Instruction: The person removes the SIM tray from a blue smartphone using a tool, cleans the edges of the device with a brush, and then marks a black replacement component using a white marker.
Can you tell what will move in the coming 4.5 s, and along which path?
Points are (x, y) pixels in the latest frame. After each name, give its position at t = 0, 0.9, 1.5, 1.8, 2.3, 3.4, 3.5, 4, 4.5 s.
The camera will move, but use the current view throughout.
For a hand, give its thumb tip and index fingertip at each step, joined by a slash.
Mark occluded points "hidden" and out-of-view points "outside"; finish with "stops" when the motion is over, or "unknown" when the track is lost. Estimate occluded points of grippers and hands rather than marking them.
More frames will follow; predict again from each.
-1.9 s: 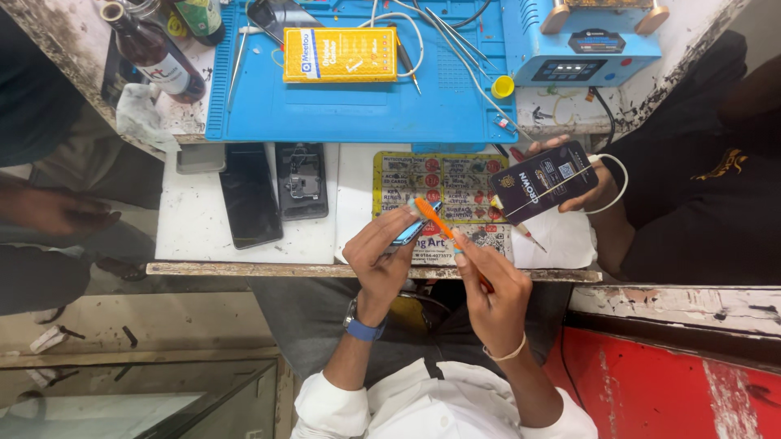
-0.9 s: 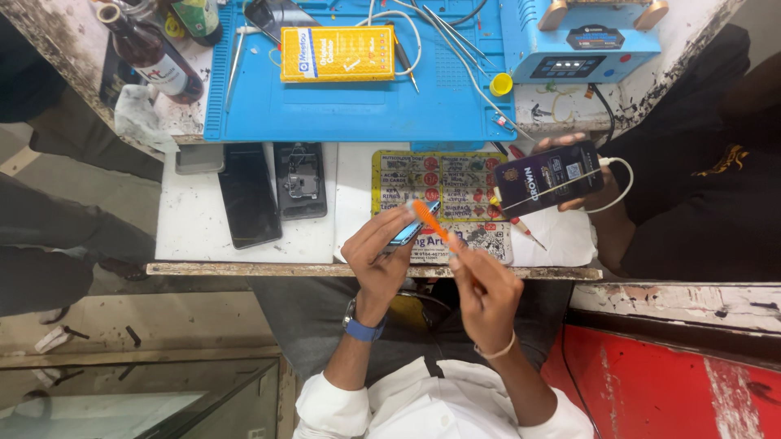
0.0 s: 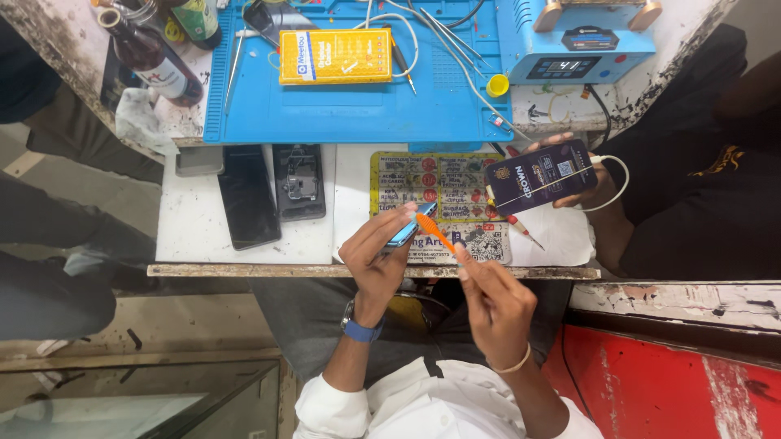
blue smartphone: (410, 226) (412, 224) (411, 223) (409, 224) (408, 220) (379, 209) (351, 208) (355, 225) (329, 233)
orange toothbrush: (454, 250) (459, 247) (457, 248) (452, 255) (448, 249) (472, 189) (453, 158) (434, 62) (434, 62)
white and black pen-shaped tool: hidden hidden hidden hidden hidden (222, 264) (222, 264) (222, 264) (274, 102)
left hand: (412, 225)/(412, 207) (413, 224)/(414, 204) (412, 223)/(413, 203) (411, 224)/(413, 204) (411, 222)/(410, 202) (385, 213)/(382, 193) (371, 205)/(367, 188) (355, 232)/(348, 219) (329, 241)/(322, 244)
right hand: (461, 269)/(460, 243) (467, 267)/(467, 242) (466, 267)/(466, 243) (465, 266)/(462, 243) (463, 264)/(459, 245) (473, 228)/(471, 194) (465, 199)/(460, 157) (305, 130)/(290, 105) (284, 117)/(268, 88)

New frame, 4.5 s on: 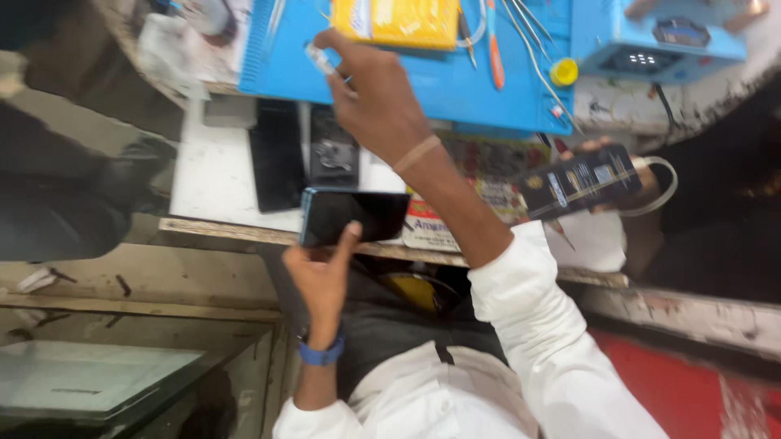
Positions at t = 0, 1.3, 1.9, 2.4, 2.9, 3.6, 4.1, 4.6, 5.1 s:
blue smartphone: (355, 217) (413, 218) (452, 204) (463, 209) (455, 213) (446, 213) stops
white and black pen-shaped tool: (330, 67) (535, 270) (583, 263) (557, 221) (555, 231) (540, 225) (523, 220) (516, 216) (513, 216)
left hand: (355, 226)/(346, 228) (406, 226)/(388, 205) (402, 224)/(424, 181) (437, 232)/(449, 185) (423, 220)/(447, 196) (425, 219)/(449, 198) (432, 213)/(438, 191) stops
right hand: (327, 84)/(315, 48) (516, 264)/(515, 250) (562, 254)/(566, 236) (521, 220)/(531, 211) (504, 219)/(517, 210) (486, 217)/(499, 210) (470, 213)/(484, 206) (466, 210)/(480, 204) (465, 209)/(476, 203)

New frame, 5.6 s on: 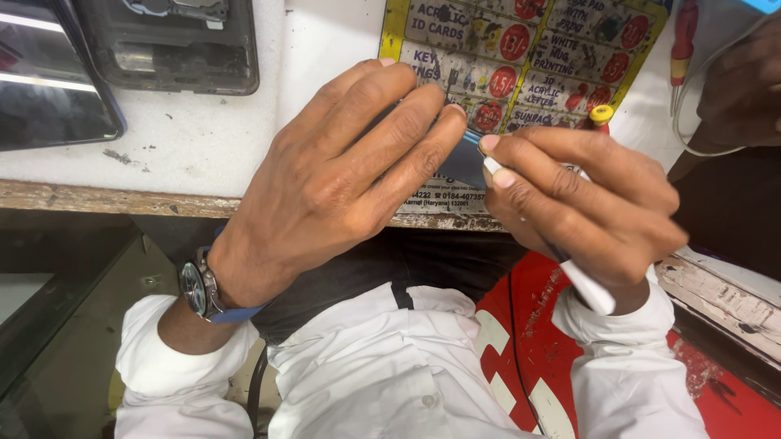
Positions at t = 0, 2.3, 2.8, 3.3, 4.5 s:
white and black pen-shaped tool: (559, 249) (610, 157) stops
black phone with Crown-labelled screen: outside outside outside outside (712, 197)
white charging cable: (679, 132) (679, 132) (679, 132) (679, 132) (571, 52)
left hand: (418, 149)/(454, 110) (500, 272)/(533, 225) (425, 241)/(438, 195) (497, 254)/(514, 208) (593, 60)/(579, 82)

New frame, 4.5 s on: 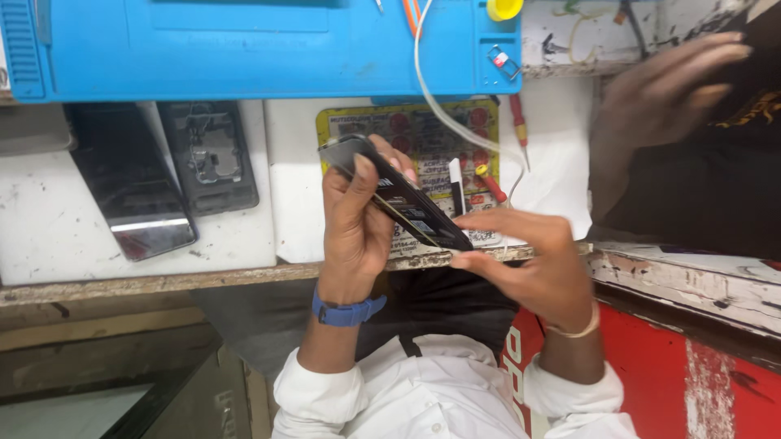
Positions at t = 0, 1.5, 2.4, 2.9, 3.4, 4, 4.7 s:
black phone with Crown-labelled screen: (397, 195) (406, 219) (402, 222) (391, 188) (395, 190) (421, 192) (408, 192)
white charging cable: (470, 137) (467, 154) (461, 155) (469, 159) (470, 161) (483, 181) (474, 167)
left hand: (363, 157)/(387, 164) (413, 195)/(411, 188) (410, 196)/(410, 189) (349, 149)/(384, 141) (338, 155)/(411, 138) (367, 142)/(447, 135) (347, 148)/(424, 128)
right hand: (454, 257)/(458, 220) (449, 232)/(445, 216) (447, 235)/(440, 222) (442, 225)/(428, 200) (436, 300)/(414, 243) (474, 311)/(454, 247) (445, 309)/(432, 232)

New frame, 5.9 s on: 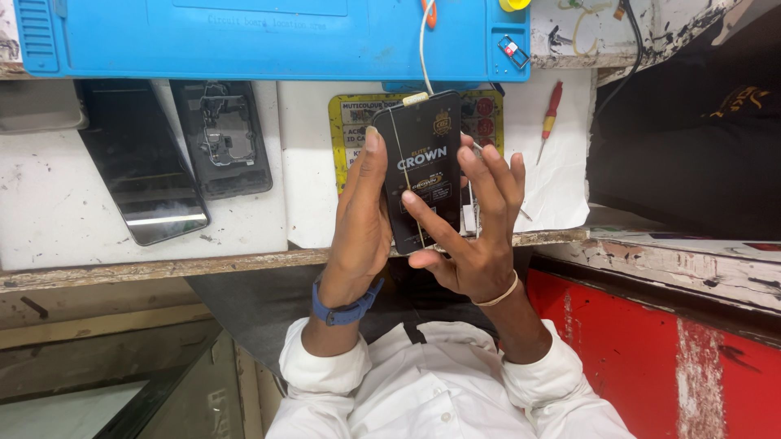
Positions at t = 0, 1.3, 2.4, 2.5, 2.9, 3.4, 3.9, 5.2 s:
black phone with Crown-labelled screen: (423, 172) (407, 170) (426, 164) (426, 163) (425, 166) (437, 174) (431, 177) (425, 179)
white charging cable: (476, 146) (476, 139) (500, 146) (501, 145) (499, 148) (504, 153) (498, 156) (490, 160)
left hand: (366, 134)/(435, 126) (351, 128)/(415, 111) (371, 125)/(437, 109) (370, 126)/(436, 108) (371, 127)/(437, 114) (387, 129)/(458, 130) (381, 138)/(447, 131) (376, 139)/(443, 137)
right hand: (414, 264)/(404, 198) (464, 274)/(471, 214) (460, 301)/(458, 236) (449, 305)/(446, 245) (466, 297)/(452, 244) (503, 255)/(487, 176) (481, 264)/(457, 183) (475, 294)/(452, 222)

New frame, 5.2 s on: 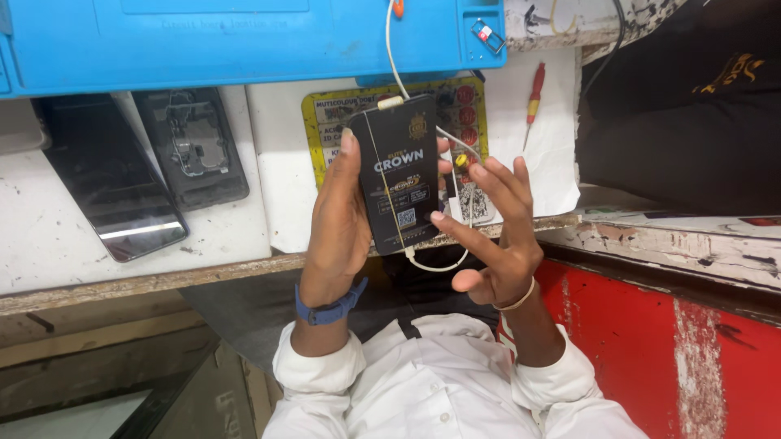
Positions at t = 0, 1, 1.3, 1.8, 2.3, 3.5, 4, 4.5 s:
left hand: (342, 136)/(415, 127) (323, 135)/(400, 113) (327, 136)/(405, 118) (332, 136)/(410, 118) (327, 134)/(408, 116) (326, 135)/(406, 115) (330, 134)/(410, 116) (348, 142)/(413, 125)
right hand: (457, 290)/(432, 215) (458, 283)/(438, 217) (467, 280)/(445, 213) (499, 270)/(467, 208) (479, 285)/(450, 217) (487, 280)/(460, 214) (471, 282)/(442, 210) (442, 250)/(421, 159)

